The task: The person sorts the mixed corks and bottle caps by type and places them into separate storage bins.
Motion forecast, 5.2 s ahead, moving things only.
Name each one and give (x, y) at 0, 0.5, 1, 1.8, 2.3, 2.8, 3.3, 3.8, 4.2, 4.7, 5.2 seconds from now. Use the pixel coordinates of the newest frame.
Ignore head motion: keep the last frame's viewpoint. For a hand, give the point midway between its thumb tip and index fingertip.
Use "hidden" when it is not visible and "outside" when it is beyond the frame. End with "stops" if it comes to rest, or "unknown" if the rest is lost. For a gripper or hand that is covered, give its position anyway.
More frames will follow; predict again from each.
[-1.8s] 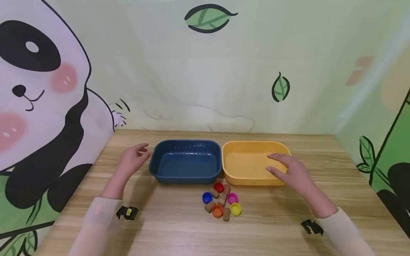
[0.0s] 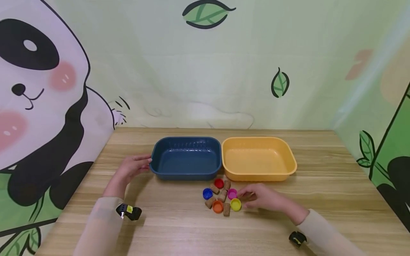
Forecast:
yellow bottle cap: (236, 205) (236, 205) (235, 206) (236, 205) (236, 205) (237, 204) (240, 196) (240, 188) (241, 184) (242, 172) (243, 165)
right hand: (234, 196) (232, 197) (230, 199) (230, 199) (230, 198) (231, 198) (234, 191) (235, 183) (236, 180) (236, 170) (239, 163)

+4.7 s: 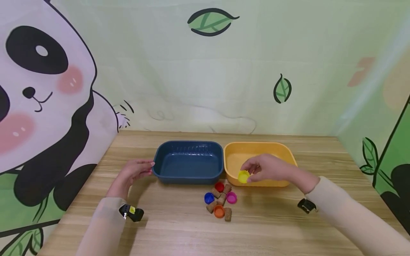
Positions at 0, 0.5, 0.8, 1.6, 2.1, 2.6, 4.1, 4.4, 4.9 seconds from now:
yellow bottle cap: (243, 176) (245, 170) (245, 165) (243, 151) (243, 145) (244, 142) (246, 150) (245, 152) (247, 157)
right hand: (238, 174) (241, 167) (241, 163) (239, 149) (238, 144) (239, 141) (241, 148) (240, 150) (242, 154)

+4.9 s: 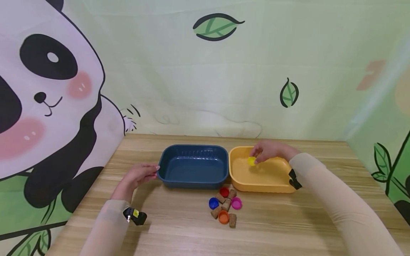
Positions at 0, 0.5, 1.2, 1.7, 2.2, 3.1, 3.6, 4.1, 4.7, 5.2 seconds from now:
right hand: (247, 158) (247, 160) (248, 161) (245, 163) (245, 163) (244, 164) (246, 162) (249, 157) (253, 150) (261, 143)

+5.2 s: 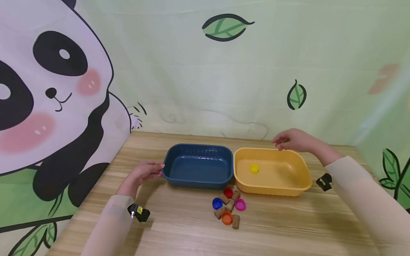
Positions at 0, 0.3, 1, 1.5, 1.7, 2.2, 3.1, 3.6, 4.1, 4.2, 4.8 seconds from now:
right hand: (267, 145) (271, 144) (270, 158) (256, 186) (251, 193) (238, 207) (233, 214) stops

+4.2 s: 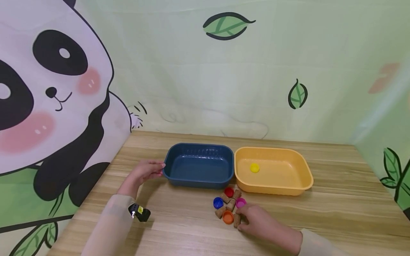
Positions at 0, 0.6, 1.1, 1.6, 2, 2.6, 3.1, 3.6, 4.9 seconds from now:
brown cork: (237, 221) (236, 219) (237, 207) (235, 193) (233, 180) (228, 160) (223, 142) (219, 131) (201, 123)
right hand: (233, 217) (233, 216) (232, 201) (231, 188) (228, 178) (224, 160) (221, 142) (217, 131) (200, 126)

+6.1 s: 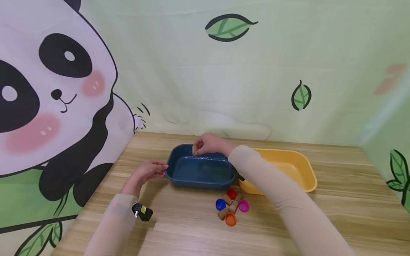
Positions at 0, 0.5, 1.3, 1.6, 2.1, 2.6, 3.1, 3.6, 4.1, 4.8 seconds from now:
brown cork: (195, 150) (197, 159) (197, 168) (197, 170) (198, 172) stops
right hand: (193, 150) (194, 159) (195, 165) (196, 167) (196, 169) (195, 167) (197, 147) (209, 134) (232, 150) (246, 168)

